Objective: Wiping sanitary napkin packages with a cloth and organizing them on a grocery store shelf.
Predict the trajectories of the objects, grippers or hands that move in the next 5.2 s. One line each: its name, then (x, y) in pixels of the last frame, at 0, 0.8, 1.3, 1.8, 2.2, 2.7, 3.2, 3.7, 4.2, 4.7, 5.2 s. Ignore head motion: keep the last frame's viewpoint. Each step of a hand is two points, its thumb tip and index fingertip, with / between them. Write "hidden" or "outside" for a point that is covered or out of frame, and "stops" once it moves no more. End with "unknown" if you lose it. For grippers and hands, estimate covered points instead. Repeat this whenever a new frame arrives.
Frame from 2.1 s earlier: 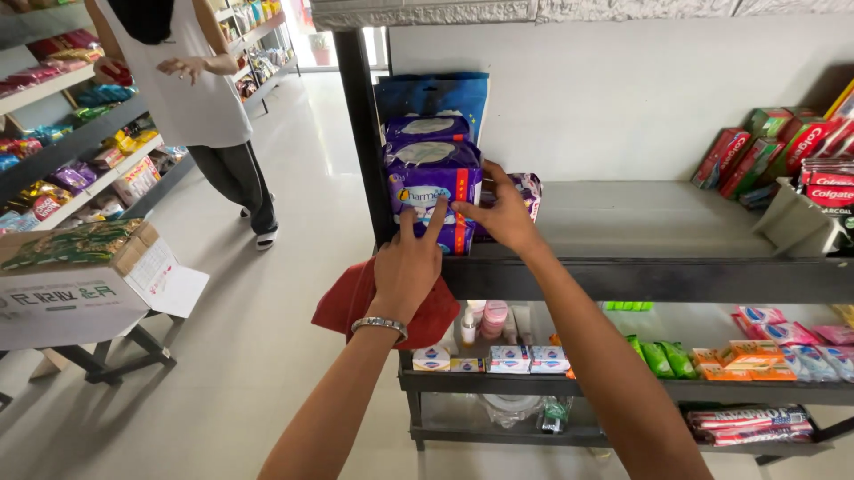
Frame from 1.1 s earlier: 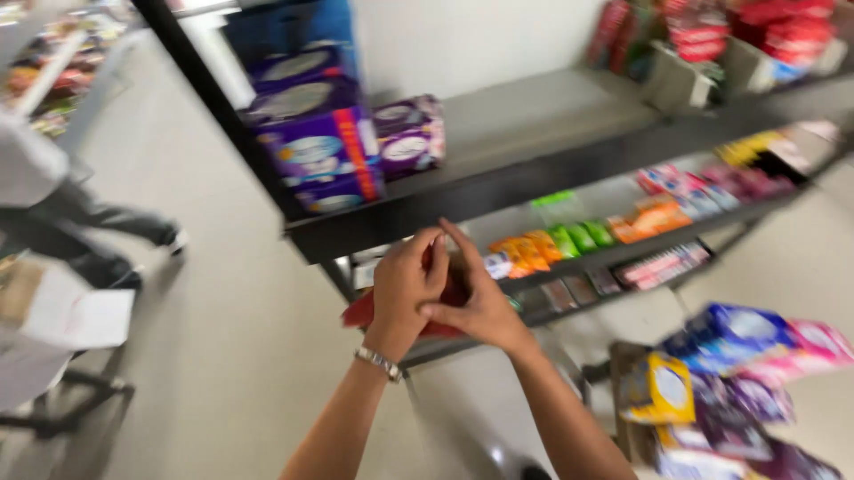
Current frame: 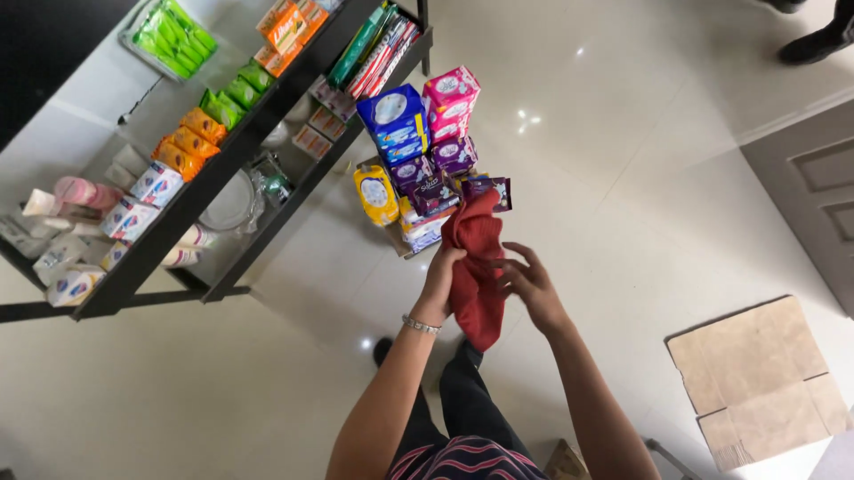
red cloth: (476, 269) (514, 213) (568, 146) (521, 145) (527, 152) (610, 36) (666, 1) (749, 139) (817, 246) (783, 310) (765, 235)
purple Sisters napkin pack: (454, 156) (454, 156) (454, 156) (443, 158) (449, 156) (605, 74) (662, 86) (699, 203) (675, 266) (653, 327) (621, 230)
left hand: (463, 251)/(471, 233) (517, 233)/(505, 183) (552, 144)/(555, 140) (462, 168)/(452, 146) (459, 158)/(451, 136) (600, 73)/(563, 45) (663, 55)/(630, 38) (700, 162)/(655, 126) (617, 233)/(603, 207) (647, 280)/(624, 236) (621, 249)/(559, 225)
right hand: (503, 281)/(499, 246) (526, 200)/(538, 170) (572, 148)/(555, 152) (531, 145)/(522, 154) (536, 151)/(526, 158) (651, 62)/(606, 78) (721, 22)/(671, 35) (796, 173)/(746, 126) (741, 349)/(757, 287) (729, 363)/(717, 299) (739, 302)/(734, 229)

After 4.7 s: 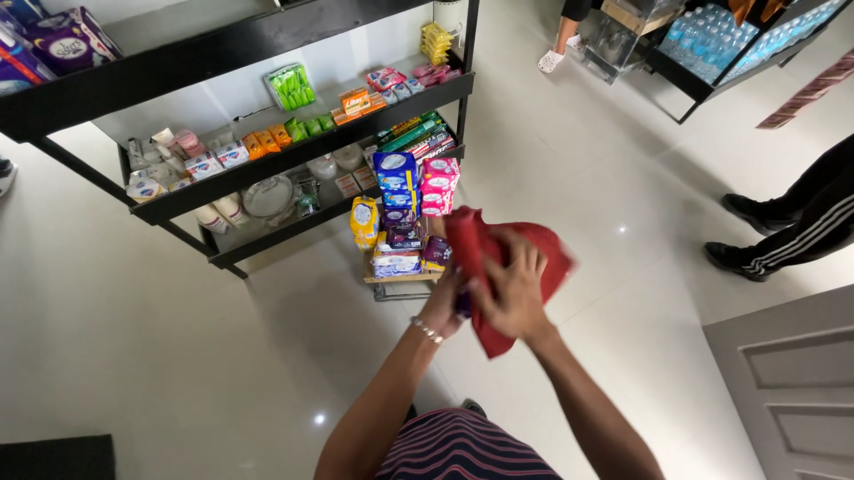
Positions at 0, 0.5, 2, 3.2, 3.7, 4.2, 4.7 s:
red cloth: (504, 267) (509, 225) (441, 180) (370, 218) (232, 327) (220, 313) (152, 256)
purple Sisters napkin pack: (463, 296) (460, 225) (443, 241) (296, 231) (269, 235) (203, 239) (103, 213)
left hand: (463, 257)/(470, 240) (451, 229)/(437, 223) (434, 236)/(437, 223) (297, 253)/(263, 243) (296, 281)/(242, 246) (120, 308)/(146, 270) (96, 236)/(89, 223)
right hand: (466, 287)/(474, 252) (486, 259)/(501, 225) (471, 179)/(455, 175) (348, 282)/(353, 244) (332, 228)/(282, 222) (227, 213)/(198, 219) (153, 181)/(159, 172)

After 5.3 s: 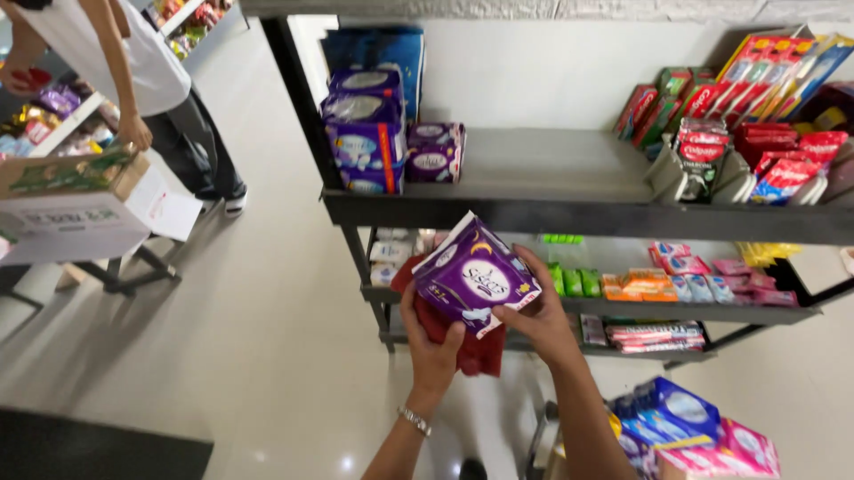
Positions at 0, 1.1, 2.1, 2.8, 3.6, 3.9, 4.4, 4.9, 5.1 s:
red cloth: (467, 340) (389, 238) (386, 240) (492, 431) outside outside outside outside outside
purple Sisters napkin pack: (475, 276) (440, 154) (430, 166) stops
left hand: (462, 323)/(417, 283) (429, 219)/(446, 185) (415, 222)/(425, 184) (466, 416)/(469, 370) outside outside outside outside outside
right hand: (494, 313)/(515, 252) (458, 175)/(460, 130) (450, 192)/(463, 155) (496, 380)/(487, 366) outside outside outside outside outside

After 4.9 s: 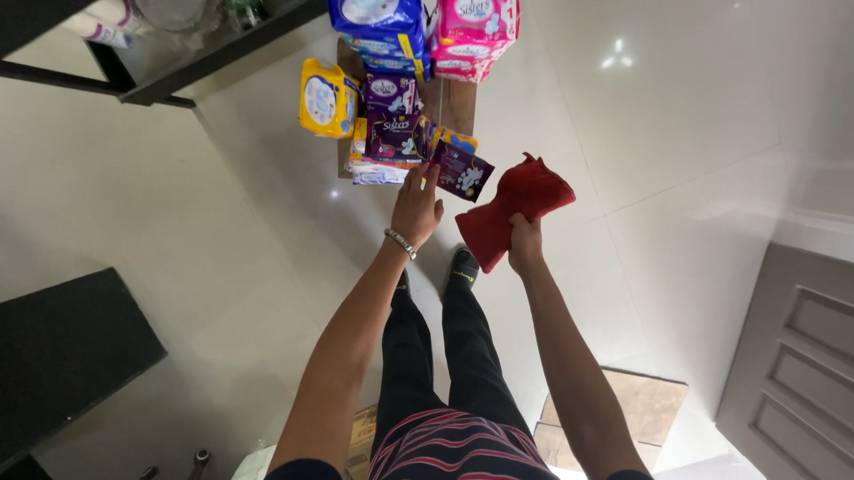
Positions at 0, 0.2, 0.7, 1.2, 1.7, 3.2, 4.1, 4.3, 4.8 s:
red cloth: (514, 208) (519, 199) (534, 154) (478, 131) (436, 113) (473, 246) outside outside outside
blue Charmee napkin pack: (378, 19) (378, 19) (378, 19) (378, 19) (370, 5) (400, 204) (319, 361) (335, 378) (474, 404)
left hand: (439, 200)/(434, 165) (445, 183)/(437, 153) (441, 138)/(433, 118) (388, 128)/(351, 101) (373, 81)/(336, 26) (372, 248)/(376, 201) outside/(324, 452) outside outside
right hand: (510, 219)/(522, 199) (518, 204)/(528, 184) (522, 171)/(532, 141) (481, 144)/(481, 127) (443, 108)/(442, 90) (456, 320)/(457, 254) outside/(423, 474) outside outside/(550, 435)

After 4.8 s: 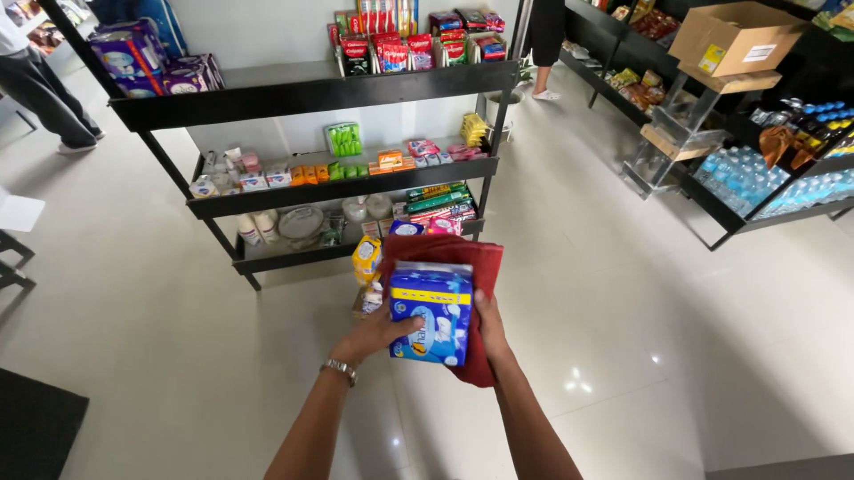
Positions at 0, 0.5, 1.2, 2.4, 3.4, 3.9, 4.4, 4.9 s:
red cloth: (470, 287) (496, 340) (508, 285) (482, 281) (523, 221) (489, 284) (253, 287) (172, 357)
blue Charmee napkin pack: (431, 313) (443, 332) (470, 274) (435, 274) (497, 272) (438, 265) (263, 341) (129, 357)
left hand: (420, 319)/(411, 290) (446, 339)/(455, 276) (481, 291)/(453, 247) (415, 267)/(424, 260) (481, 265)/(483, 253) (450, 284)/(401, 280) (242, 351)/(247, 336) (102, 387)/(120, 370)
right hand: (479, 291)/(464, 283) (470, 351)/(473, 309) (493, 295)/(511, 263) (490, 279)/(465, 274) (558, 218)/(525, 214) (488, 289)/(463, 275) (277, 275)/(246, 298) (144, 316)/(118, 334)

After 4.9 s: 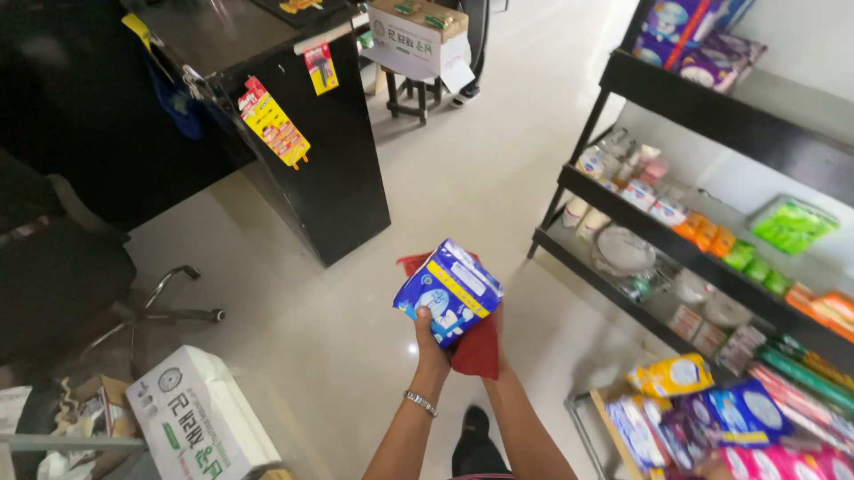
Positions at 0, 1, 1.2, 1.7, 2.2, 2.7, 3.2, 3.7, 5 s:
red cloth: (474, 340) (440, 171) (456, 161) (456, 125) (431, 131) (446, 127) (485, 103) (598, 161) (488, 105)
blue Charmee napkin pack: (447, 292) (443, 119) (463, 99) (501, 77) (466, 106) (461, 60) (545, 49) (658, 117) (533, 68)
left hand: (421, 309)/(434, 294) (437, 138)/(428, 138) (458, 110)/(440, 92) (448, 22)/(461, 11) (438, 73)/(446, 65) (429, 65)/(434, 64) (511, 74)/(504, 35) (620, 132)/(613, 106) (518, 80)/(513, 49)
right hand: (489, 289)/(461, 281) (439, 140)/(446, 137) (473, 123)/(481, 121) (514, 69)/(495, 67) (483, 97)/(471, 104) (489, 34)/(487, 39) (541, 75)/(580, 31) (654, 130)/(708, 105) (534, 78)/(574, 51)

